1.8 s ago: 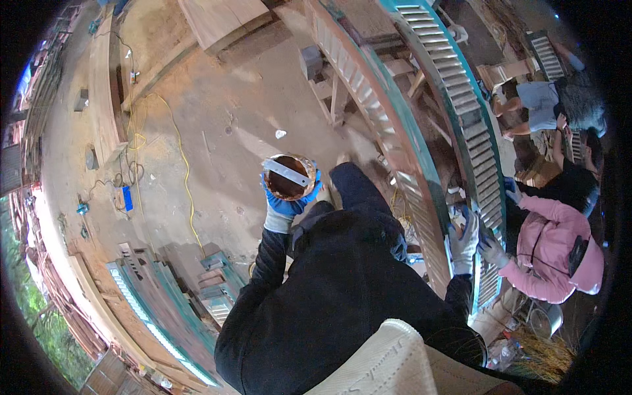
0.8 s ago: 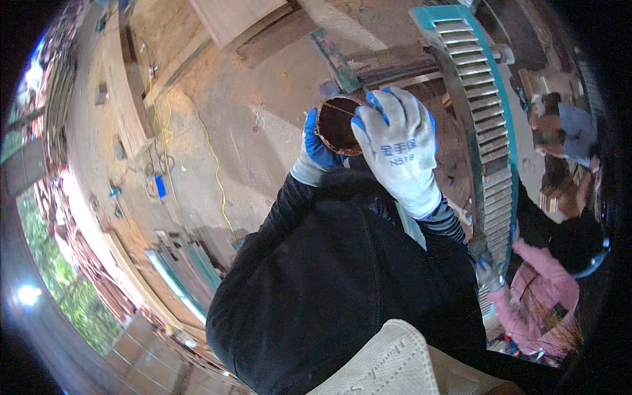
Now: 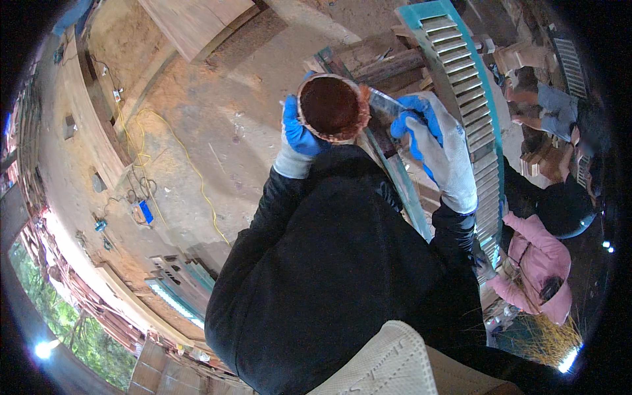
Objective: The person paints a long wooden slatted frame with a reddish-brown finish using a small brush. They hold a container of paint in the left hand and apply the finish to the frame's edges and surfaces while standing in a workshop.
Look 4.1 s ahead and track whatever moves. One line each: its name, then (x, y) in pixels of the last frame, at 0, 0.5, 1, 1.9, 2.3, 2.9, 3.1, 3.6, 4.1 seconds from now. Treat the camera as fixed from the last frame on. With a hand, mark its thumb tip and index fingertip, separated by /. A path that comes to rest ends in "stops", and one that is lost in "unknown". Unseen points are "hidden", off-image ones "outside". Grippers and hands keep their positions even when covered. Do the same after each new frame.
round container of reddish-brown paste: (333, 108) (288, 143) (297, 150) stops
flat metal putty blade: (387, 104) (357, 62) (346, 63) (361, 57) (350, 66) (349, 66) (346, 65) (356, 64) (355, 83)
left hand: (282, 98)/(320, 78) (251, 141)/(273, 120) (254, 152)/(272, 129) (254, 150)/(271, 128) (256, 149)/(271, 127) (257, 153)/(270, 130) (263, 154)/(272, 130) (261, 151)/(284, 130) (260, 155)/(279, 130)
right hand: (407, 119)/(402, 101) (370, 75)/(358, 56) (369, 72)/(344, 63) (383, 77)/(360, 57) (378, 83)/(350, 61) (377, 78)/(348, 60) (379, 81)/(346, 60) (387, 85)/(354, 64) (383, 97)/(359, 79)

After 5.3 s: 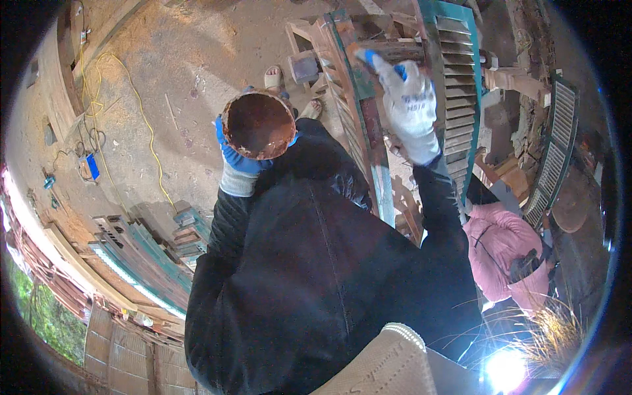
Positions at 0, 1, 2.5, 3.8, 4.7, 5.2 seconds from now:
round container of reddish-brown paste: (259, 125) (299, 103) (293, 111) (282, 120) (278, 123) (276, 124)
flat metal putty blade: (364, 55) (334, 108) (317, 142) (369, 51) (355, 34) (361, 35)
left hand: (219, 119)/(247, 97) (235, 96)/(282, 63) (251, 118)/(262, 69) (228, 116)/(258, 82) unknown
right hand: (389, 80)/(365, 51) (364, 116)/(364, 98) (341, 133)/(336, 122) (385, 56)/(376, 37) (398, 38)/(361, 28) (398, 39)/(366, 25)

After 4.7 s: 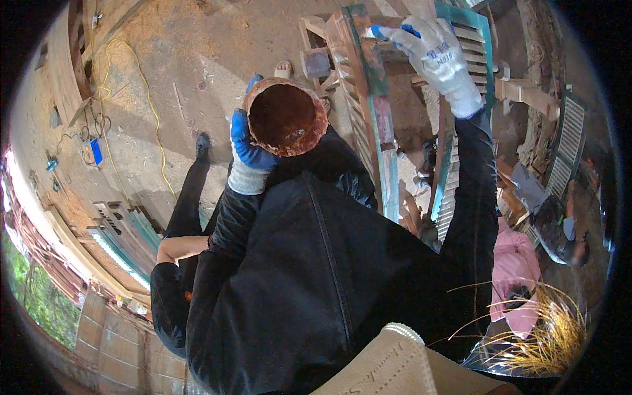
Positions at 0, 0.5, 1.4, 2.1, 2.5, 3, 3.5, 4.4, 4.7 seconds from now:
flat metal putty blade: (371, 33) (377, 34) (372, 25) (385, 34) (373, 32) (369, 33) (374, 33) (369, 23) (367, 19)
right hand: (414, 41)/(378, 27) (415, 41)/(383, 25) (403, 38)/(379, 21) (402, 44)/(391, 26) (392, 34)/(374, 27) (389, 32)/(369, 25) (394, 31)/(375, 22) (389, 22)/(368, 17) (392, 19)/(371, 10)

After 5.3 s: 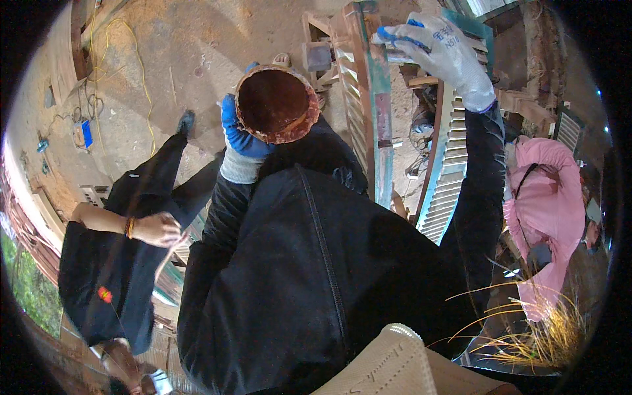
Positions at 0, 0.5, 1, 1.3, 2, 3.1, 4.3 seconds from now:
round container of reddish-brown paste: (278, 105) (279, 104) (273, 104) (269, 105) (271, 103) (270, 102) (251, 80)
flat metal putty blade: (381, 38) (376, 16) (379, 35) (383, 42) (382, 38) (396, 44) (381, 31)
left hand: (216, 99)/(258, 68) (220, 96)/(261, 70) (221, 95)/(256, 70) (217, 97)/(255, 73) (219, 95)/(251, 73) (215, 95)/(252, 68) (211, 68)/(241, 48)
right hand: (408, 44)/(398, 30) (395, 30)/(388, 15) (410, 47)/(393, 32) (408, 52)/(398, 35) (397, 57)/(393, 39) (408, 65)/(405, 46) (388, 47)/(389, 31)

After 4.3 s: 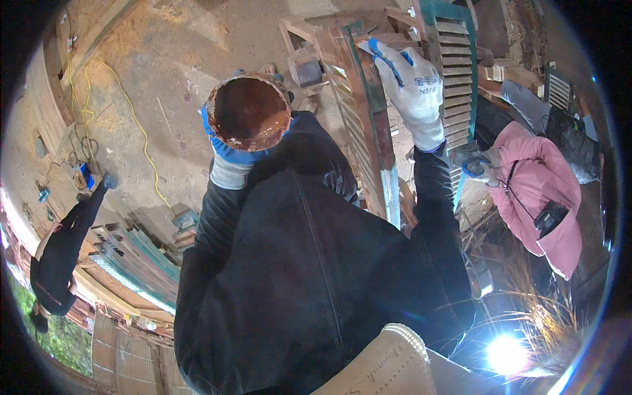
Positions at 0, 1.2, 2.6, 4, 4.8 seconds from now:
round container of reddish-brown paste: (249, 112) (259, 87) (253, 104) (400, 168) hidden
flat metal putty blade: (367, 46) (383, 54) (439, 199) (394, 238) (387, 216)
left hand: (207, 105)/(233, 82) (238, 70)/(267, 58) (247, 92)/(286, 82) (403, 154)/(421, 169) (404, 168)/(432, 153)
right hand: (376, 62)/(375, 46) (391, 68)/(394, 51) (435, 208)/(431, 196) (390, 247)/(401, 238) (386, 227)/(392, 218)

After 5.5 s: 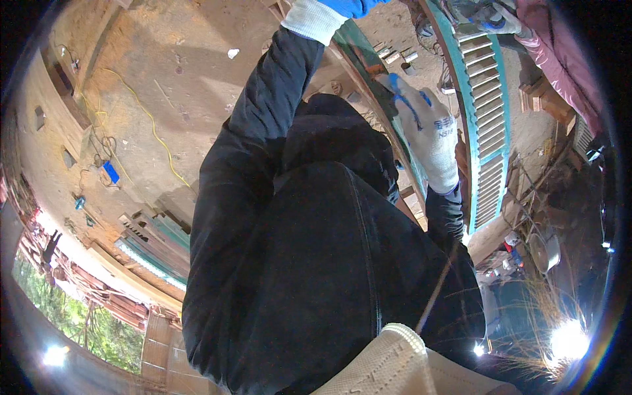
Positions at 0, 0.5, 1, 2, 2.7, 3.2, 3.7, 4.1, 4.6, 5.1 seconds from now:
flat metal putty blade: (386, 81) (388, 71) (385, 79) (386, 73) (387, 72) (429, 62) (390, 74) (382, 67) (384, 72) (387, 71)
right hand: (396, 101)/(396, 78) (396, 93)/(395, 69) (395, 99)/(393, 74) (398, 94)/(396, 69) (394, 95)/(388, 71) (441, 81)/(425, 65) (407, 95)/(397, 70) (400, 91)/(390, 65) (401, 97)/(392, 70) (402, 98)/(393, 77)

